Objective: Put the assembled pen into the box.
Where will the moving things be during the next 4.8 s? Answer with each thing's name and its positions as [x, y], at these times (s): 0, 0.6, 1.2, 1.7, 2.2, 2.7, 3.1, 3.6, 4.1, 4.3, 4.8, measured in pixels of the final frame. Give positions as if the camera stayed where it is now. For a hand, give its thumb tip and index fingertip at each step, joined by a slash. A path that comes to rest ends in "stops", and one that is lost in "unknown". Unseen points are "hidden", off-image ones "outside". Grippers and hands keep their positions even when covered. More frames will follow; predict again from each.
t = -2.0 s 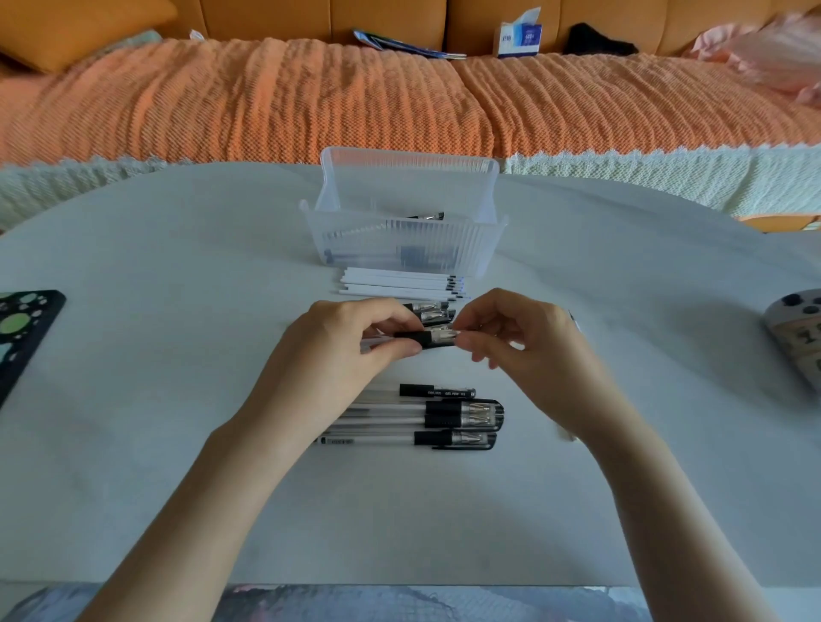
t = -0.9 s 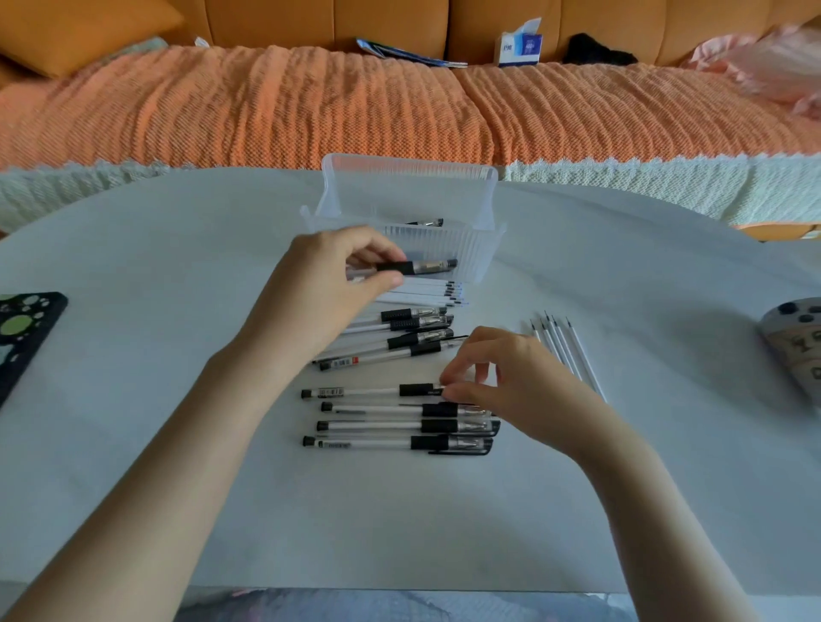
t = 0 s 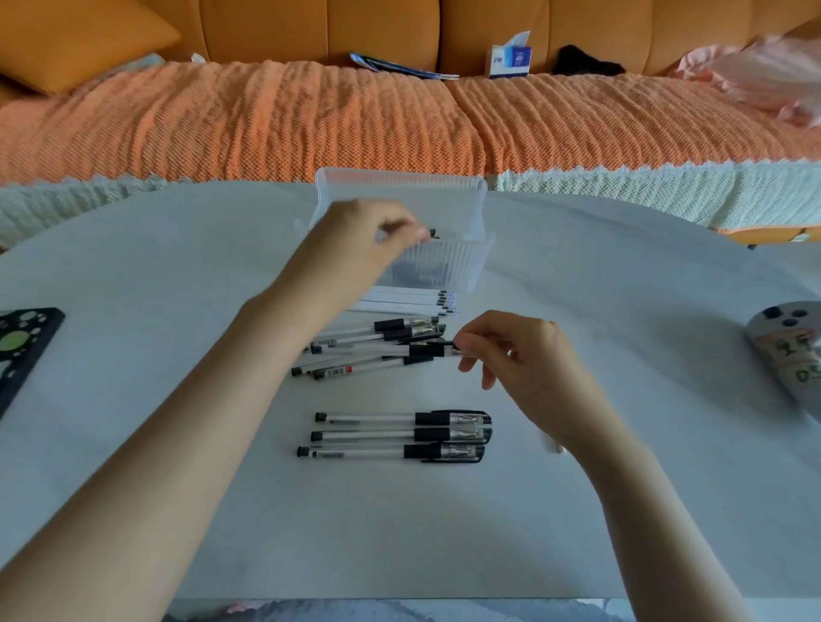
black-grip gel pen: [391, 350] [391, 364] [393, 369] [400, 366] [400, 370] [391, 372] [365, 361] [380, 360] [379, 359] [378, 357] [371, 360]
clear pen cap with black clip: hidden hidden hidden hidden hidden [445, 359] [451, 381] [440, 401] stops
left hand: [424, 228]/[429, 234] [444, 362]/[434, 365] [448, 360]/[432, 365] [442, 363]/[429, 366] [447, 361]/[428, 370] [446, 380]/[425, 360] [397, 366]/[387, 352] [421, 371]/[414, 356] [433, 379]/[417, 345] [423, 364]/[408, 351] [424, 361]/[414, 355]
right hand: [460, 337]/[457, 354] [440, 356]/[435, 361] [450, 355]/[439, 362] [448, 357]/[440, 365] [448, 360]/[441, 365] [452, 358]/[445, 364] [452, 374]/[450, 378] [421, 360]/[417, 365] [430, 359]/[428, 358] [432, 359]/[432, 357] [438, 359]/[436, 353]

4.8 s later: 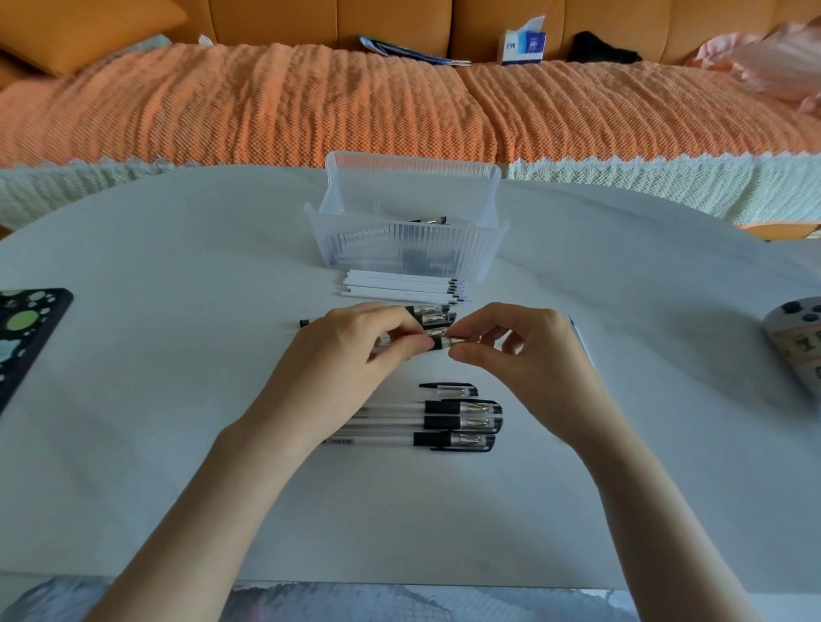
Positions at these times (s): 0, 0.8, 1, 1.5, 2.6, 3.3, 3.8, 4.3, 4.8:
black-grip gel pen: [382, 346] [381, 347] [383, 348] [362, 333] [403, 334] [396, 343] [394, 343] [387, 341] [375, 332]
silver pen nose cone: [455, 341] [459, 337] [462, 336] [471, 330] [456, 375] stops
white pen refill: hidden hidden hidden hidden [462, 303] [578, 339] [565, 375] hidden hidden
left hand: [436, 348]/[425, 342] [429, 340]/[420, 352] [433, 363]/[418, 331] [405, 328]/[400, 332] [436, 335]/[426, 335] [425, 353]/[416, 346] [425, 352]/[416, 345] [417, 347]/[409, 341] [407, 332]/[399, 330]
right hand: [450, 347]/[448, 341] [453, 344]/[452, 335] [454, 343]/[454, 335] [467, 329]/[467, 331] [464, 309]/[455, 314] [590, 277]/[580, 287] [544, 314]/[550, 317] [468, 304]/[451, 291] [480, 298]/[483, 301]

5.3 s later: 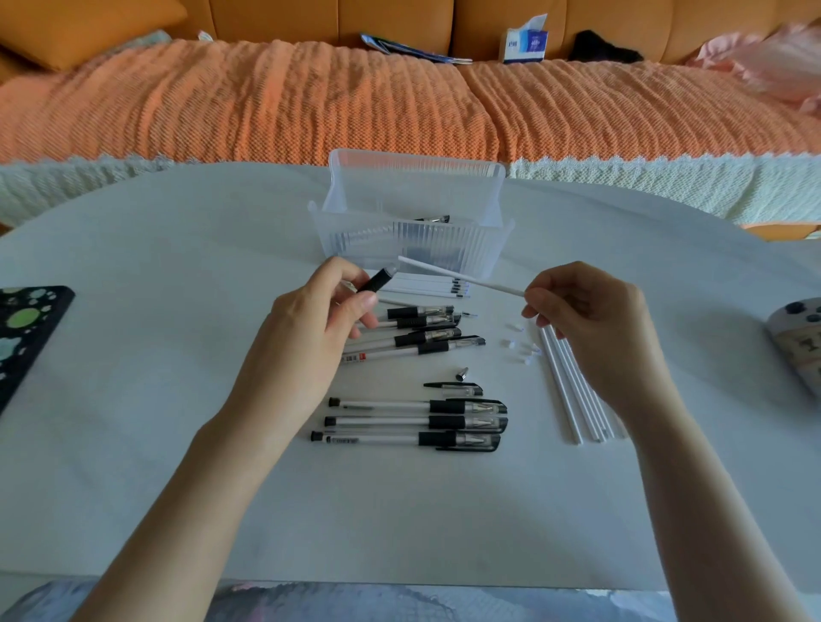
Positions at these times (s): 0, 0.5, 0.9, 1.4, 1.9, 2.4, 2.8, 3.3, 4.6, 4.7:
black-grip gel pen: [359, 292] [357, 291] [359, 295] [378, 340] [382, 343] [381, 338] [391, 345] [368, 339] [380, 347] [381, 347]
silver pen nose cone: [462, 375] [462, 375] [462, 375] [462, 375] [462, 375] [462, 375] [462, 375] [462, 375] [462, 346] [464, 338]
white pen refill: [468, 278] [472, 274] [470, 286] [455, 330] [459, 339] [455, 333] [442, 340] hidden hidden hidden
left hand: [370, 293]/[370, 294] [366, 291]/[366, 294] [369, 298]/[371, 296] [418, 349]/[413, 333] [425, 351]/[422, 336] [421, 343]/[423, 330] [454, 350]/[440, 337] [426, 326]/[416, 332] [422, 350]/[428, 340] [423, 350]/[429, 338]
right hand: [530, 293]/[529, 297] [534, 289]/[535, 290] [532, 301]/[532, 301] [470, 335]/[467, 327] [472, 327]/[471, 343] [468, 336]/[468, 342] [455, 344]/[454, 349] [489, 336]/[491, 338] [463, 349]/[460, 347] [465, 341]/[463, 337]

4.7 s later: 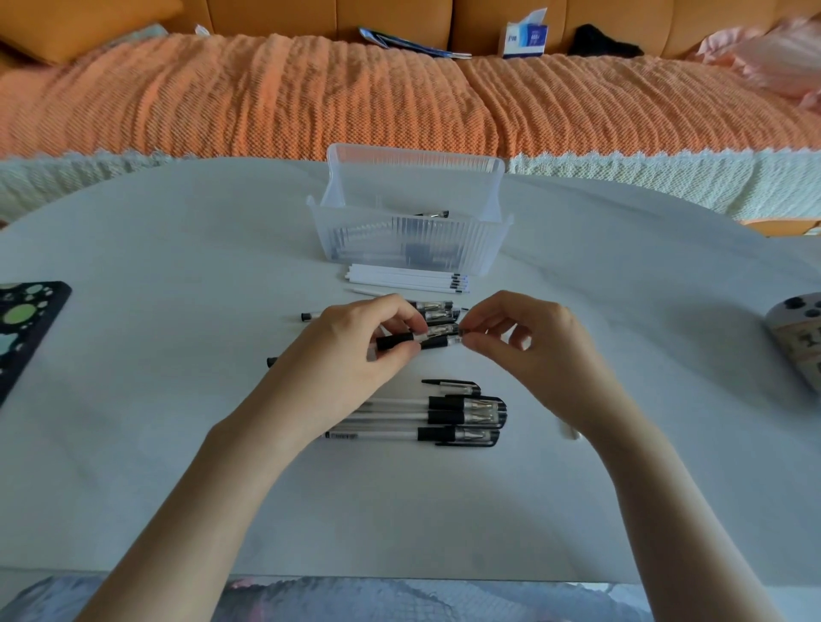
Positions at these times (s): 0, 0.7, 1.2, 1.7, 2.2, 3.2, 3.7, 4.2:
clear pen cap with black clip: [454, 386] [454, 386] [454, 386] [454, 386] [454, 386] [460, 362] [468, 336] [458, 341]
silver pen nose cone: [463, 333] [441, 344] [439, 341] [439, 343] [444, 342] [447, 335] hidden hidden
left hand: [422, 345]/[428, 333] [439, 356]/[429, 336] [441, 353]/[431, 335] [441, 356]/[434, 338] [439, 356]/[430, 339] [427, 342]/[427, 332] [431, 348]/[431, 332] [436, 355]/[435, 354]
right hand: [464, 337]/[462, 332] [442, 329]/[438, 352] [439, 331]/[441, 333] [436, 339]/[442, 353] [447, 318]/[445, 346] [458, 371]/[462, 362] [466, 345]/[467, 334] [456, 348]/[452, 340]

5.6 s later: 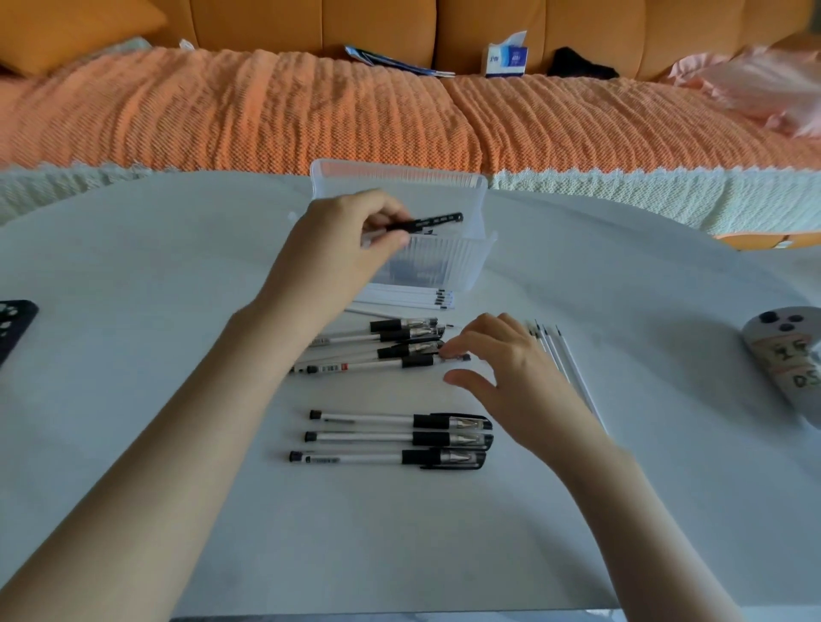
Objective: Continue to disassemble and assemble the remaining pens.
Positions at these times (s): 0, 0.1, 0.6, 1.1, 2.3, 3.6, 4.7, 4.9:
black-grip gel pen: [381, 230] [380, 212] [404, 231] hidden hidden hidden hidden hidden
clear pen cap with black clip: [453, 359] [453, 359] [448, 356] [441, 353] [468, 347] [455, 389] stops
left hand: [405, 232]/[412, 220] [410, 209]/[416, 203] [422, 197]/[431, 200] [432, 364]/[431, 346] [438, 370]/[412, 352] [437, 357]/[429, 361] [430, 359]/[419, 345] [430, 369]/[414, 348]
right hand: [447, 374]/[442, 355] [443, 377]/[444, 359] [446, 350]/[448, 349] [440, 345]/[442, 350] [465, 347]/[463, 345] [439, 355]/[439, 361] [445, 358]/[444, 348] [440, 349]/[440, 341]

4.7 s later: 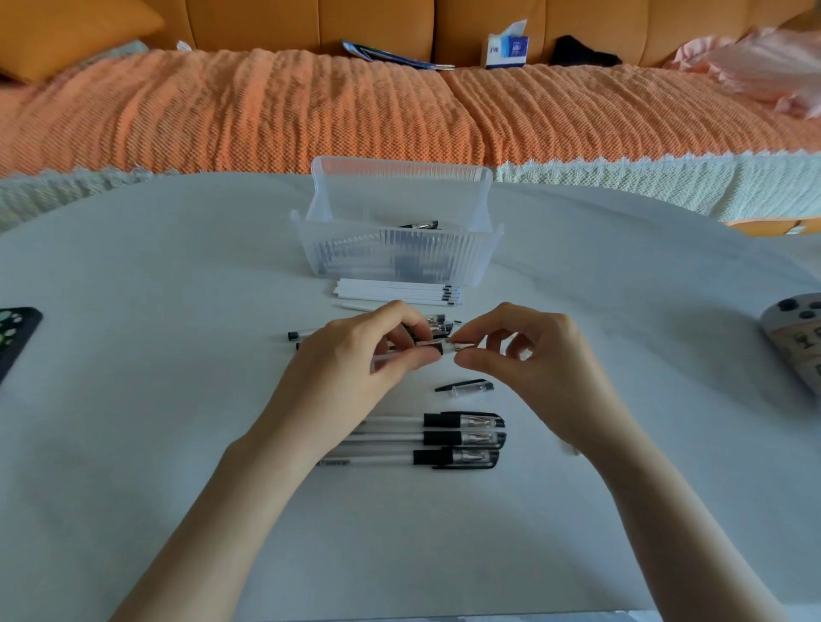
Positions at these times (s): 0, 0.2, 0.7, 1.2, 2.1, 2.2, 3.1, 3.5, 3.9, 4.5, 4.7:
gel pen with red label: [387, 355] [388, 356] [377, 351] [380, 348] [407, 350] [407, 351] [404, 350] [383, 332] [346, 304] [339, 304] [339, 304]
silver pen nose cone: [458, 346] [452, 348] [476, 335] [439, 370] stops
white pen refill: hidden hidden [454, 337] [449, 329] [577, 357] [579, 375] hidden hidden hidden hidden hidden
white pen refill: [366, 309] [366, 309] [366, 309] [366, 309] [366, 309] [366, 309] [397, 312] [435, 294] [450, 289] stops
left hand: [439, 357]/[427, 342] [439, 367]/[423, 346] [426, 348]/[415, 342] [421, 343]/[411, 338] [434, 356]/[423, 351] [435, 356]/[424, 352] [433, 357]/[421, 353] [410, 331]/[401, 332] [362, 301]/[359, 306] stops
right hand: [455, 356]/[454, 345] [450, 346]/[449, 338] [468, 337]/[470, 336] [448, 338]/[442, 340] [576, 275]/[571, 289] [560, 300]/[559, 313] [464, 315]/[461, 312] [507, 301]/[499, 306] [526, 305]/[518, 306] stops

